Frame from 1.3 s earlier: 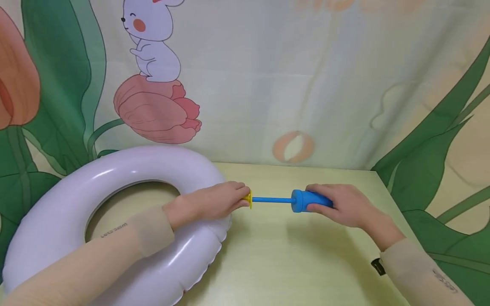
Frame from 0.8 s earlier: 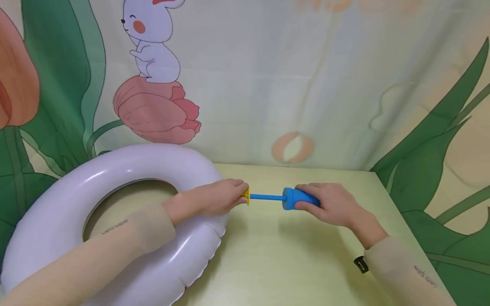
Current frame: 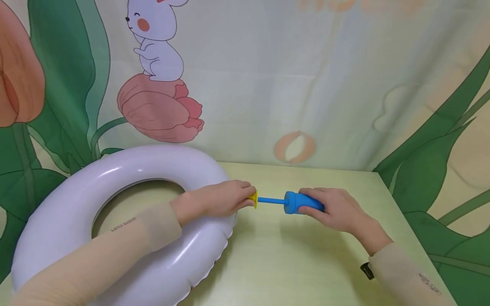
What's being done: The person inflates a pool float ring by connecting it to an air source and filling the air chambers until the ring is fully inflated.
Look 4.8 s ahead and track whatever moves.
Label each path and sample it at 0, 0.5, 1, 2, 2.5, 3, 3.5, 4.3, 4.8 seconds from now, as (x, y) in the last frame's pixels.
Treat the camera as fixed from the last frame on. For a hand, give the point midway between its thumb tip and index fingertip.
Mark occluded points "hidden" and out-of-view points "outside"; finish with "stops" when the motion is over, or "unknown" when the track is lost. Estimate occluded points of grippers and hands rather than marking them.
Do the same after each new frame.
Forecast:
white inflatable pool ring: (159, 265) (156, 264) (169, 263) (161, 270) (160, 269) (170, 271) stops
blue and yellow hand pump: (295, 202) (310, 200) (278, 197) (273, 209) (275, 207) (289, 203) (313, 196) (329, 188) (332, 187)
left hand: (247, 199) (242, 197) (254, 194) (220, 190) (217, 203) (225, 203) (223, 199) stops
right hand: (288, 197) (304, 194) (271, 191) (253, 204) (256, 205) (270, 203) (295, 190) (315, 180) (321, 184)

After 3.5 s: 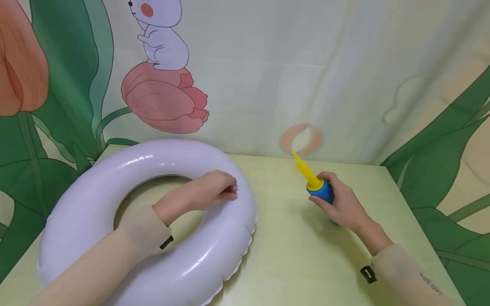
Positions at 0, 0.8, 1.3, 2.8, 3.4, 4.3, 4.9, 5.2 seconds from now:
white inflatable pool ring: (175, 262) (175, 261) (175, 260) (174, 261) (175, 260) (177, 261) (180, 261) (184, 260)
blue and yellow hand pump: (321, 190) (337, 183) (340, 182) (322, 209) stops
right hand: (301, 184) (322, 174) (328, 178) (306, 195) (244, 195) (242, 199) (244, 200) (247, 198)

